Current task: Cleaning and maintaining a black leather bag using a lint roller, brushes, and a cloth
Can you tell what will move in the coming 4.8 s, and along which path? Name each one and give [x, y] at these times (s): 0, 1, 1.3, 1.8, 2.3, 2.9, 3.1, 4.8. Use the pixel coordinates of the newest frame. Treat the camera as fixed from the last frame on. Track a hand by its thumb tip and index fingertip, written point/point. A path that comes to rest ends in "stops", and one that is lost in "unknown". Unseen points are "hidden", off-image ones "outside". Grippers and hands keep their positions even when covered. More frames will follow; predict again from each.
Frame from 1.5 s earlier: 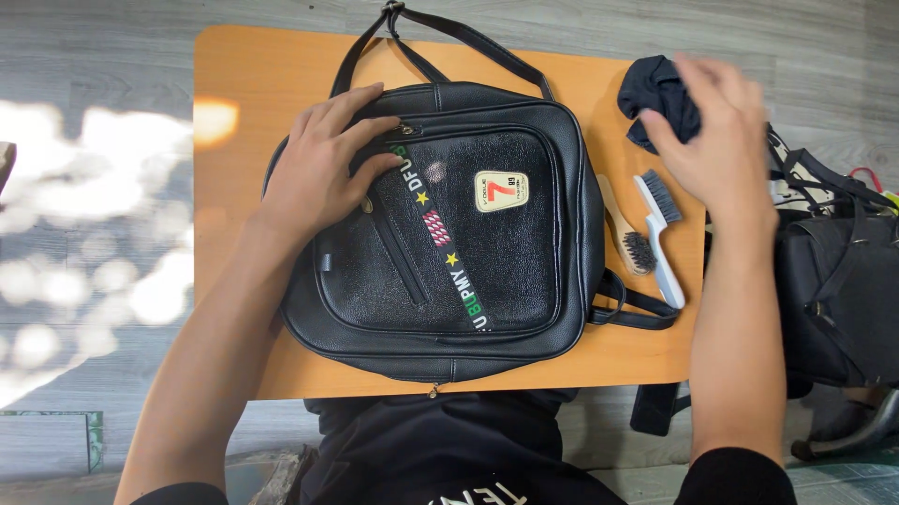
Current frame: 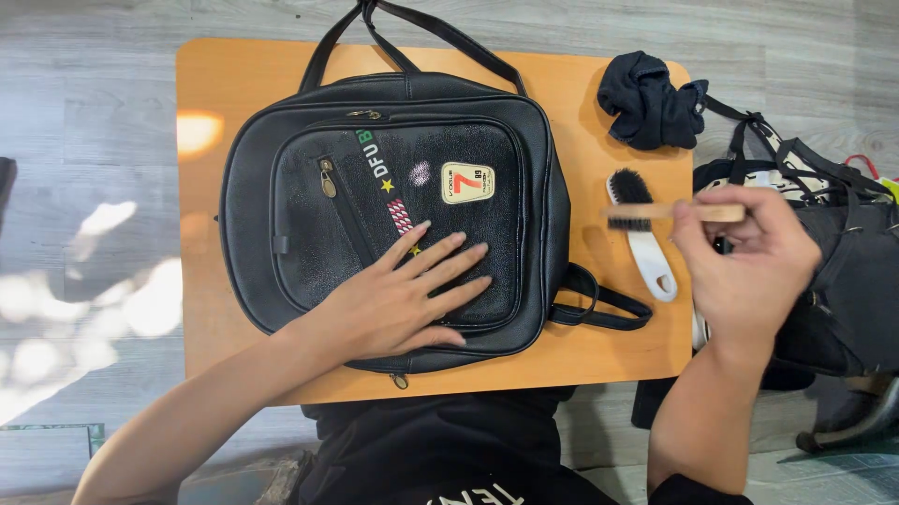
wooden-handled brush: [671, 215] [549, 224] stops
black phone: [648, 405] [648, 405] [654, 397] [629, 384] [628, 382] hidden hidden outside
left hand: [464, 343]/[487, 281] [425, 255]/[434, 209] [422, 253]/[429, 209] [423, 253]/[430, 207] [424, 250]/[431, 207] [424, 250]/[431, 207] [423, 251]/[430, 206] [425, 253]/[437, 201]
right hand: [685, 200]/[702, 201] [634, 411]/[692, 416] [629, 400]/[676, 404] [628, 374]/[639, 365] [617, 377]/[637, 364] [625, 361]/[641, 352] [620, 359]/[642, 345] outside

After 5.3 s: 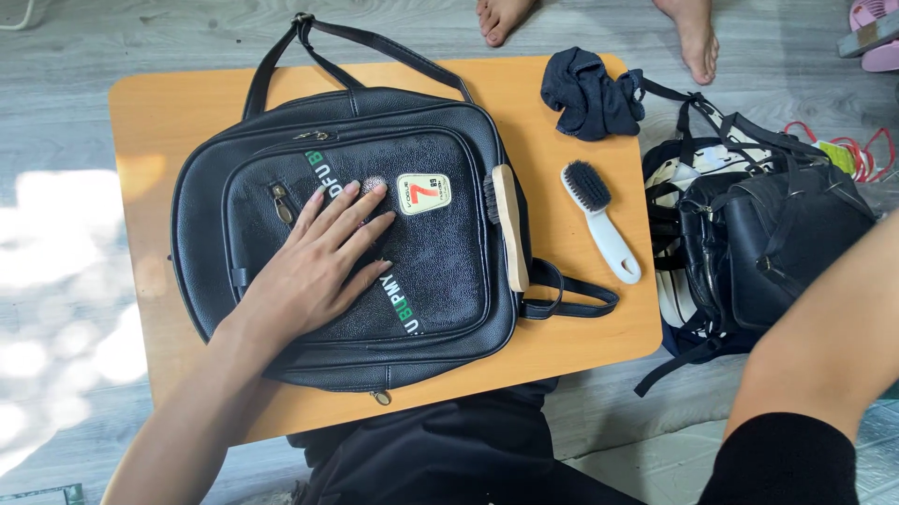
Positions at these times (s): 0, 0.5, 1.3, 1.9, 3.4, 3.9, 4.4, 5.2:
wooden-handled brush: [507, 226] [507, 226] [507, 262] [504, 251] [517, 272] [517, 267] [521, 290] [459, 350]
left hand: [385, 268]/[391, 215] [385, 267]/[390, 216] [421, 285]/[421, 206] stops

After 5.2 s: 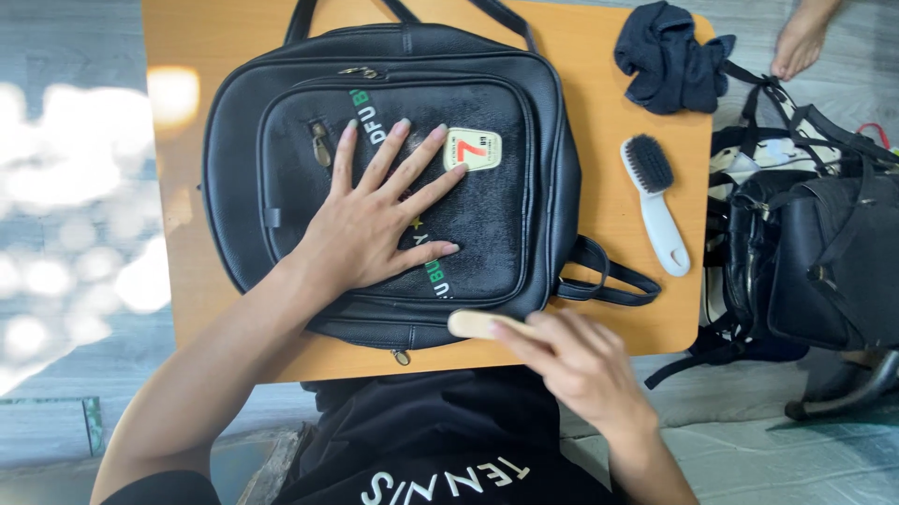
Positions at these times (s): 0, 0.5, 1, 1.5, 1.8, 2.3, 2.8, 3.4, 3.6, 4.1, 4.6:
black leather backpack: [389, 185] [387, 188] [388, 186] [388, 185] [390, 194] [377, 171] [350, 153] [340, 165] [332, 165] [324, 169] [325, 169]
wooden-handled brush: [489, 327] [454, 327] [431, 328] [439, 327] [414, 323] [548, 266] [537, 222] [512, 199] [437, 271] [421, 293] [392, 326]
left hand: [457, 252]/[465, 163] [450, 251]/[458, 166] [452, 252]/[458, 167] [451, 252]/[458, 168] [444, 246]/[453, 159] [394, 126]/[355, 29] [350, 109]/[264, 65] [304, 122]/[195, 116] [330, 124]/[245, 68] [382, 166]/[375, 71] [382, 167]/[374, 73]
right hand: [538, 328]/[496, 322] [500, 326]/[446, 320] [475, 336]/[427, 325] [487, 331]/[433, 322] [468, 332]/[441, 315] [552, 291]/[541, 295] [534, 247]/[535, 236] [530, 223]/[522, 181] [475, 267]/[450, 255] [454, 306]/[434, 290] [442, 337]/[422, 314]

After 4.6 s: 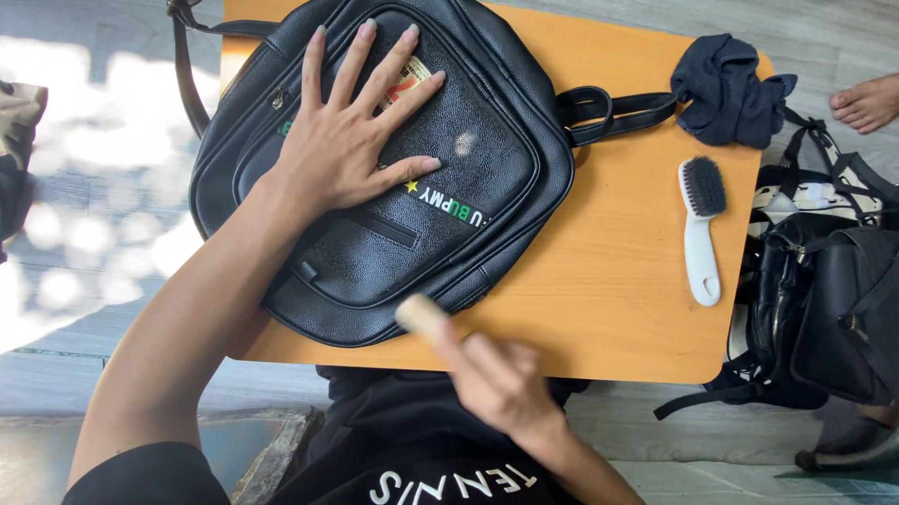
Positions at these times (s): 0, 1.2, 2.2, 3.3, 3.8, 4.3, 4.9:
black leather backpack: [384, 161] [387, 163] [387, 162] [392, 144] [408, 117] stops
wooden-handled brush: [427, 321] [539, 239] [481, 285] [503, 274] [516, 183] [461, 258] [534, 195]
left hand: [440, 165]/[442, 74] [442, 164]/[444, 77] [442, 165]/[444, 75] [452, 136]/[437, 45] [467, 100]/[451, 21] [449, 175]/[463, 92] [450, 176]/[464, 92]
right hand: [475, 338]/[458, 313] [564, 278]/[538, 255] [534, 316]/[505, 285] [524, 293]/[527, 262] [538, 201]/[534, 176] [506, 255]/[476, 247] [568, 198]/[532, 208]

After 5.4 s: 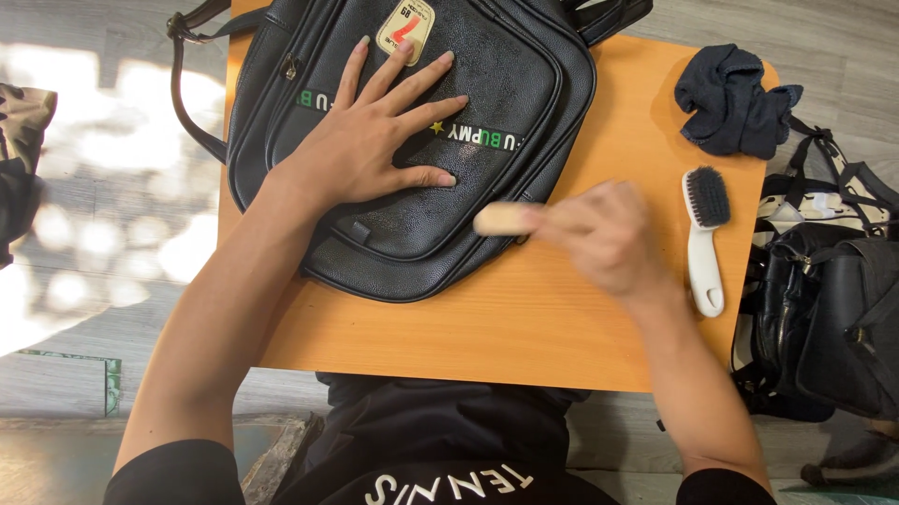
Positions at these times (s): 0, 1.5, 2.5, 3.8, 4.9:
wooden-handled brush: [508, 219] [552, 188] [455, 290] [476, 247] [463, 256]
right hand: [546, 225]/[521, 215] [599, 202]/[549, 204] [487, 278]/[463, 270] [505, 243]/[484, 236] [492, 246]/[479, 240]

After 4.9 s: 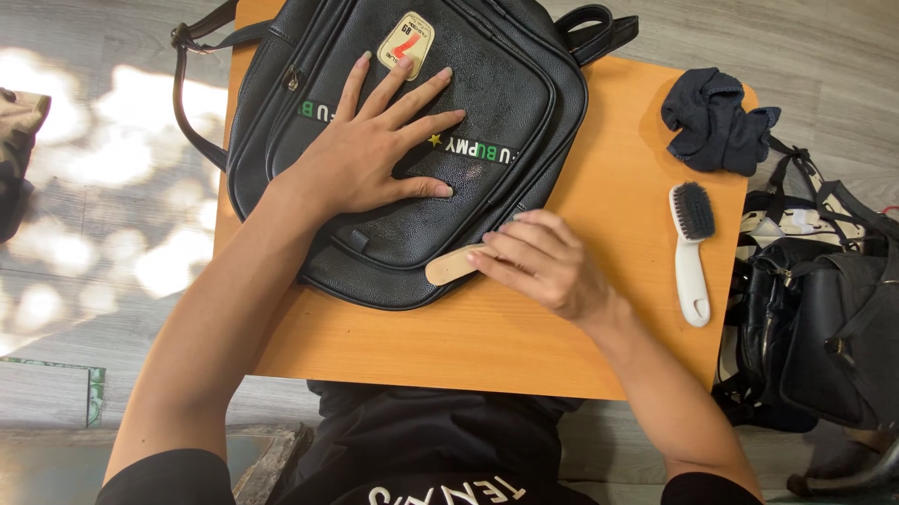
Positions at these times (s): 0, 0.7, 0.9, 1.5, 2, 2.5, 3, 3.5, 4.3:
black leather backpack: [406, 136] [406, 136] [406, 136] [407, 135] [408, 134] [413, 134] [413, 130] [429, 117] [423, 119]
wooden-handled brush: [462, 262] [488, 238] [472, 253] [474, 262] [466, 281] [542, 206] [653, 193] [632, 266] [632, 266]
dark cloth: [718, 122] [718, 122] [718, 122] [718, 122] [718, 122] [718, 122] [718, 122] [718, 122] [625, 151]
left hand: [449, 194]/[462, 113] [449, 193]/[464, 112] [451, 193]/[463, 112] [451, 193]/[462, 112] [450, 192]/[463, 111] [453, 191]/[465, 110] [461, 194]/[472, 110] [483, 168]/[486, 93] [479, 175]/[497, 120]
right hand: [490, 253]/[478, 247] [516, 238]/[507, 229] [502, 251]/[491, 241] [509, 257]/[503, 250] [509, 273]/[491, 257] [555, 232]/[547, 214] [648, 229]/[664, 185] [674, 218]/[731, 172] [626, 172]/[620, 138]

